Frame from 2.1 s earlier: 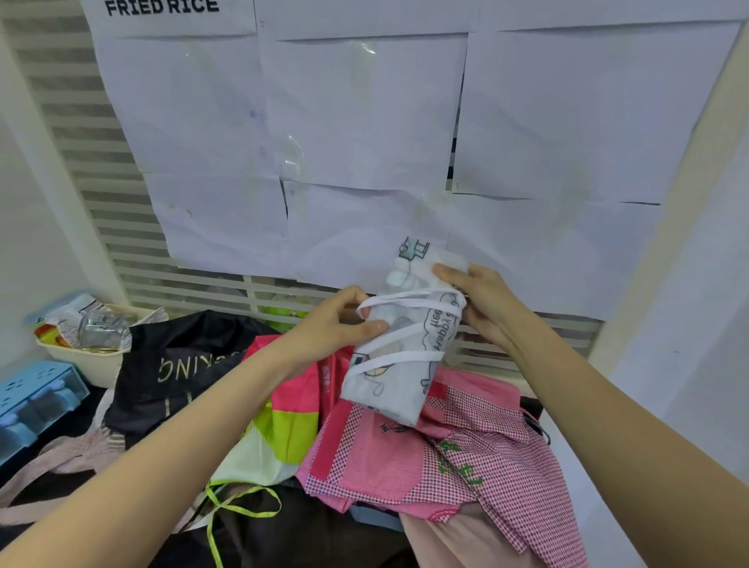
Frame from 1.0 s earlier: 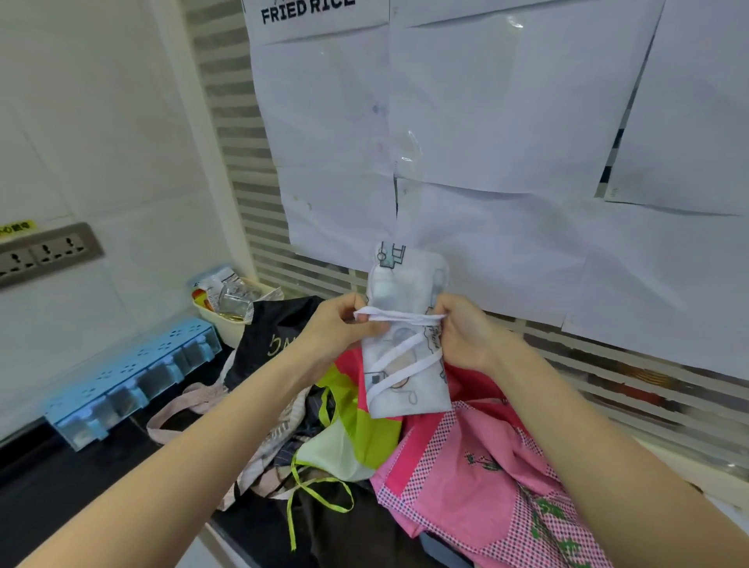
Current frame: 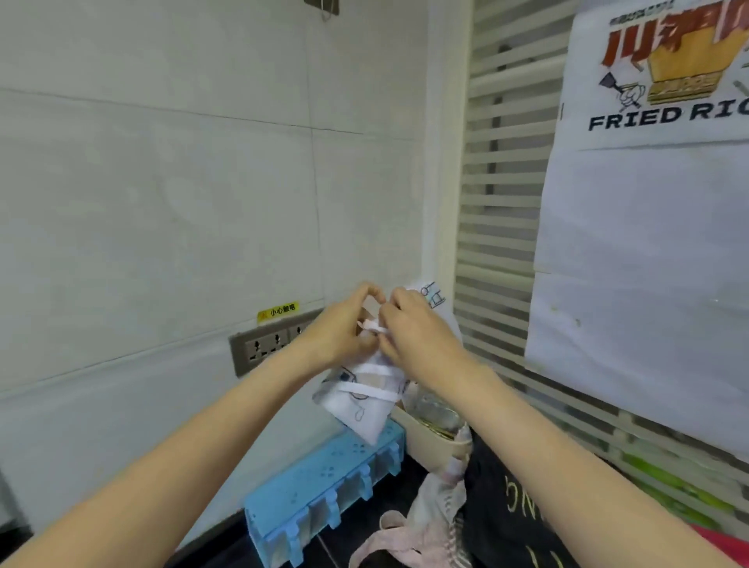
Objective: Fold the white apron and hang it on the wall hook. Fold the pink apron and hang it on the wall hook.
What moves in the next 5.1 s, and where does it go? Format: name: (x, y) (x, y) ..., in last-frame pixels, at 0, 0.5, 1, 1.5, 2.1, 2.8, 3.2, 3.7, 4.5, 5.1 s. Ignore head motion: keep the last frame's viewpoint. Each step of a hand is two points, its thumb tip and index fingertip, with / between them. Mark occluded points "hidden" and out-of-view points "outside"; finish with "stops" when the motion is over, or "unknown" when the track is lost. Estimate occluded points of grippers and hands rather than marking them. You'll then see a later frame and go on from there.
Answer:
white printed apron: (377, 372) (270, 273) (77, 6) outside outside outside outside hidden hidden hidden
left hand: (375, 335)/(388, 300) (262, 266)/(241, 261) outside outside outside outside outside (352, 268)/(366, 240) outside outside
right hand: (379, 322)/(374, 304) (279, 223)/(285, 229) outside outside outside outside (122, 9)/outside (368, 272)/(367, 246) outside outside

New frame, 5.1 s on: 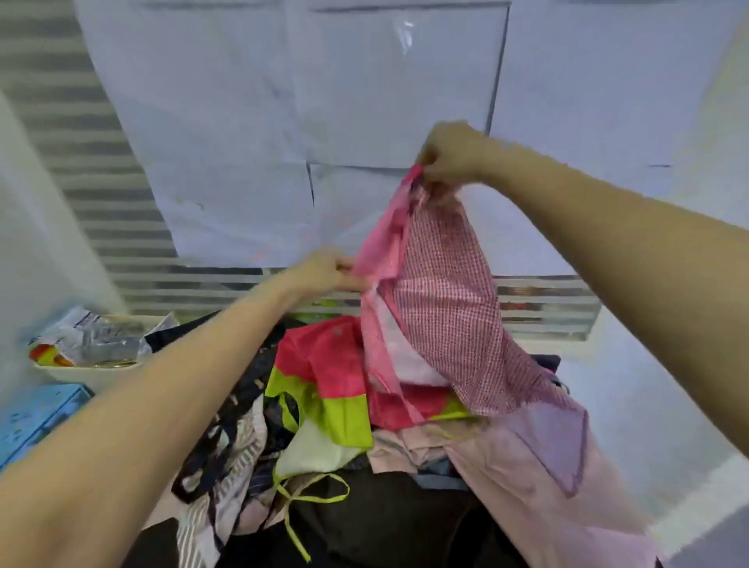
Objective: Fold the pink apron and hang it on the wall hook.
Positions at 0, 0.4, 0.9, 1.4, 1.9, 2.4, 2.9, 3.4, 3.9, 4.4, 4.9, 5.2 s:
pink checkered apron: (442, 310) (401, 292) (350, 329) (364, 385) (456, 298) (481, 291) (394, 411) (409, 453) (401, 464) (406, 456) (396, 439) (382, 408)
left hand: (374, 282)/(366, 282) (279, 289)/(273, 288) outside (164, 90)/(136, 86) (264, 162)/(228, 155) (291, 250)/(275, 247) (243, 329)/(245, 305) (310, 471)/(316, 469) outside outside/(381, 562) (291, 499)/(303, 490) (275, 460)/(279, 472)
right hand: (425, 173)/(427, 186) (479, 334)/(498, 340) (254, 54)/(280, 3) (521, 181)/(537, 170) outside (497, 46)/(506, 32) (395, 315)/(386, 275) (448, 399)/(436, 355) outside/(408, 508) outside/(435, 554) (469, 497)/(478, 517) (452, 399)/(452, 402)

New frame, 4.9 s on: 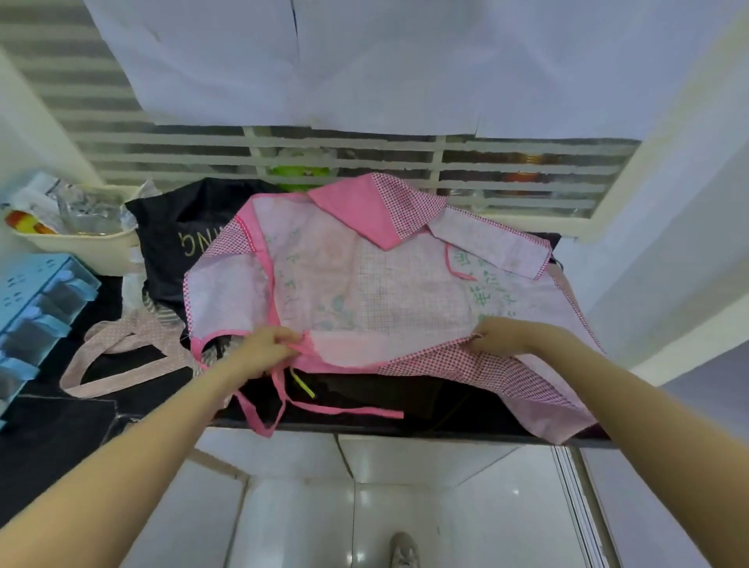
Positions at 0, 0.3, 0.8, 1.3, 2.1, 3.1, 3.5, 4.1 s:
pink checkered apron: (392, 299) (378, 275) (395, 285) (393, 285) (401, 325) (406, 326) (412, 312) (416, 326)
left hand: (294, 349)/(304, 343) (276, 318)/(280, 330) (382, 351)/(391, 342) (382, 336)/(359, 343) (332, 336)/(340, 326) (385, 262)/(378, 268) (347, 219)/(360, 217) (330, 267)/(324, 277)
right hand: (458, 345)/(465, 360) (448, 267)/(447, 271) (445, 323)/(441, 305) (500, 345)/(484, 338) (401, 357)/(397, 353) (449, 273)/(456, 274) (466, 203)/(458, 210) (566, 295)/(573, 297)

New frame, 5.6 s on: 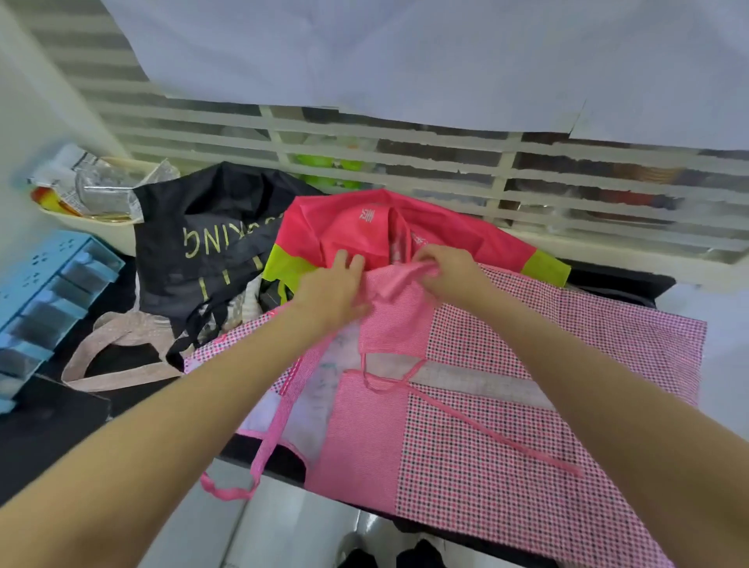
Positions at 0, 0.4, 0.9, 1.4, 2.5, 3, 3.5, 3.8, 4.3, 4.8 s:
pink checkered apron: (439, 384) (420, 378) (409, 379) (421, 376) (436, 379) (427, 373) (419, 444) (428, 449) (437, 446) (424, 453)
left hand: (371, 305)/(356, 266) (243, 244)/(241, 236) (367, 362)/(393, 351) (359, 348)/(360, 341) (406, 233)/(417, 211) (351, 229)/(361, 226) (339, 444)/(341, 423) (337, 495)/(336, 486) (426, 396)/(444, 370) (465, 375)/(455, 369)
right hand: (425, 276)/(416, 266) (429, 255)/(423, 248) (412, 371)/(402, 355) (538, 389)/(546, 395) (534, 304)/(524, 267) (557, 272)/(569, 279) (586, 506)/(596, 469) (565, 558)/(567, 519) (521, 437)/(510, 398) (617, 427)/(605, 403)

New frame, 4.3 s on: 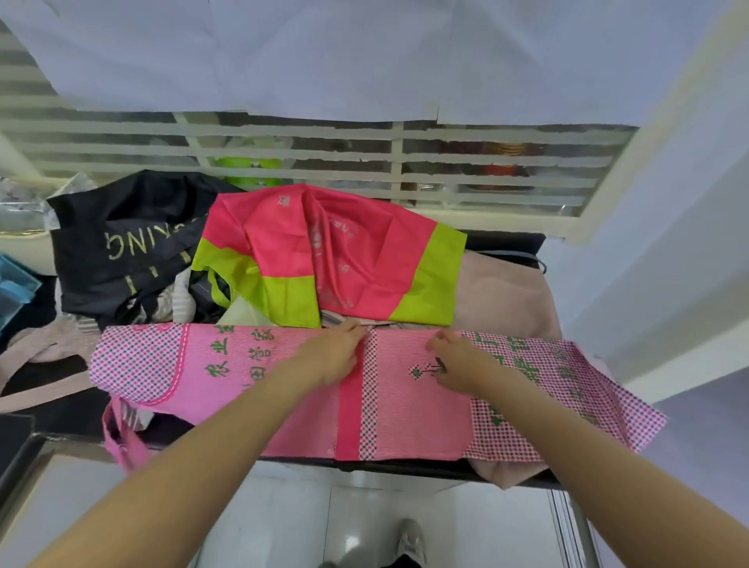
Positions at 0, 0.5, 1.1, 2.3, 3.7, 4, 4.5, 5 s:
pink checkered apron: (369, 392) (358, 402) (312, 378) (315, 384) (323, 389) (302, 401) (291, 380) (272, 378)
left hand: (352, 349)/(368, 328) (386, 329)/(379, 327) (431, 356)/(456, 325) (418, 380)/(448, 330) (226, 329)/(227, 303) (154, 371)/(168, 343) (37, 326)/(35, 331) (137, 326)/(159, 315)
right hand: (436, 369)/(426, 342) (511, 351)/(503, 336) (504, 326)/(498, 328) (506, 327)/(495, 321) (273, 314)/(265, 320) (181, 352)/(183, 345) (233, 285)/(232, 294) (200, 290)/(191, 297)

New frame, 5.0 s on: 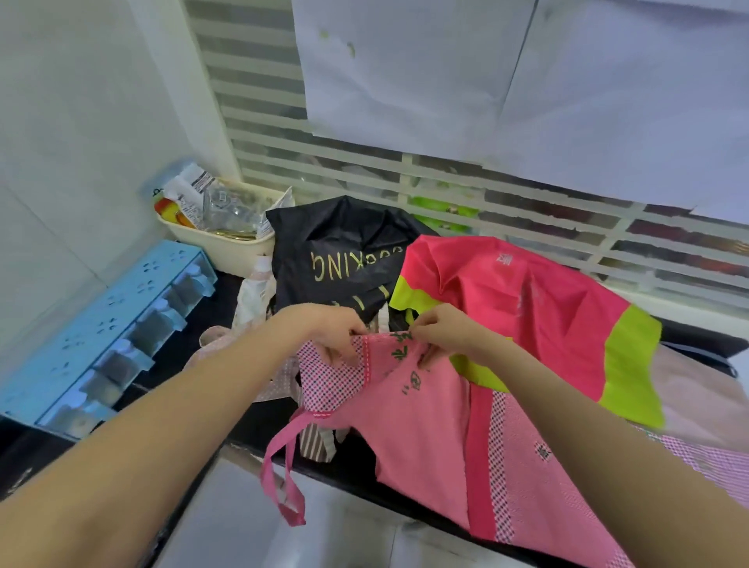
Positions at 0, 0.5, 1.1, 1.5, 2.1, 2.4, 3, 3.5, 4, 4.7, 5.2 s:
pink checkered apron: (503, 457) (503, 443) (417, 402) (406, 402) (411, 318) (403, 337) (410, 343) (406, 338) (402, 342) (402, 352) (410, 351)
left hand: (356, 362)/(366, 350) (353, 221)/(363, 229) (363, 326)/(365, 289) (341, 323)/(311, 302) (331, 174)/(330, 172) (345, 251)/(335, 240) (363, 316)/(371, 335) (352, 309)/(340, 304) (347, 315)/(336, 306) (356, 458)/(371, 457) (377, 461)/(397, 434)
right hand: (418, 337)/(413, 344) (417, 295)/(414, 296) (422, 271)/(426, 250) (448, 369)/(453, 361) (447, 202)/(453, 190) (409, 360)/(401, 312) (453, 337)/(455, 339) (451, 347)/(456, 358) (460, 403)/(449, 397) (494, 453)/(474, 450) (477, 427)/(459, 422)

